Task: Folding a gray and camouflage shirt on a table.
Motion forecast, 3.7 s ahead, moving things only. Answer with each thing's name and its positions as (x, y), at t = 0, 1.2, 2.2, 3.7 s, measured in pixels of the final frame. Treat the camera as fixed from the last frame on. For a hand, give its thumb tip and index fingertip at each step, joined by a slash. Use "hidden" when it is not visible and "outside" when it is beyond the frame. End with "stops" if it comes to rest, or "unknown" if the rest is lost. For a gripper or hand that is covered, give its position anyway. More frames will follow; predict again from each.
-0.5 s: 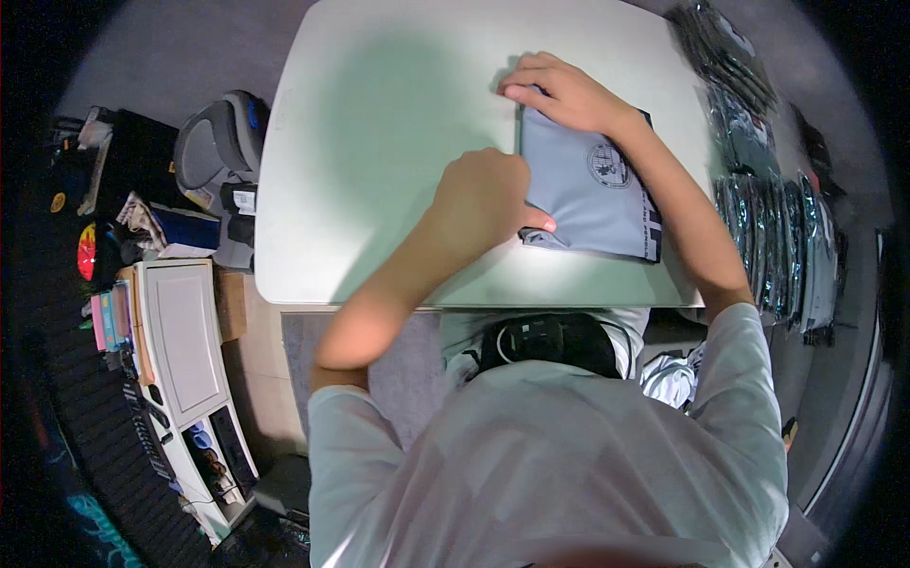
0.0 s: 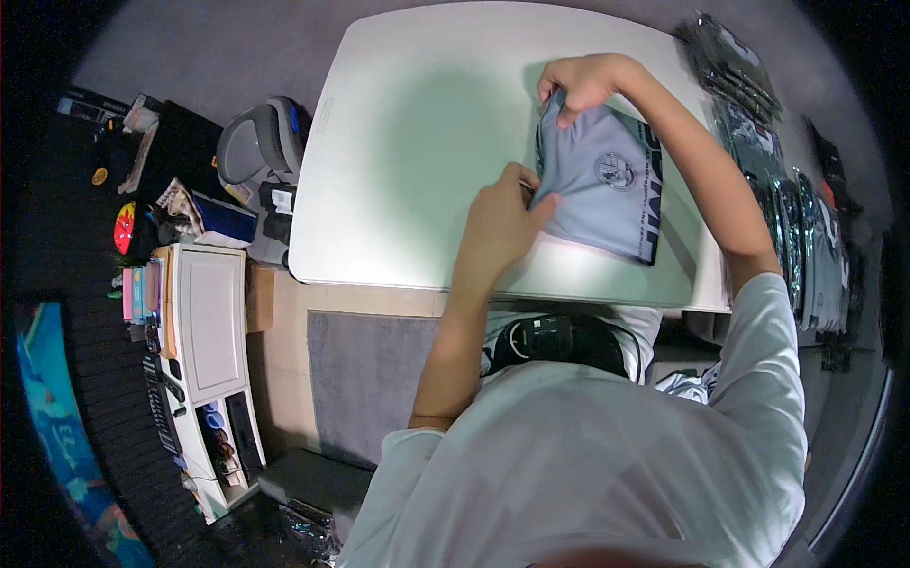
gray and camouflage shirt: (597, 176) (532, 97) (532, 105) (525, 108)
left hand: (556, 200)/(527, 186) (482, 140)/(495, 120) (456, 79)/(454, 101) (462, 97)/(446, 84)
right hand: (566, 122)/(550, 104) (597, 142)/(591, 133) (601, 94)/(603, 107) (578, 85)/(587, 95)

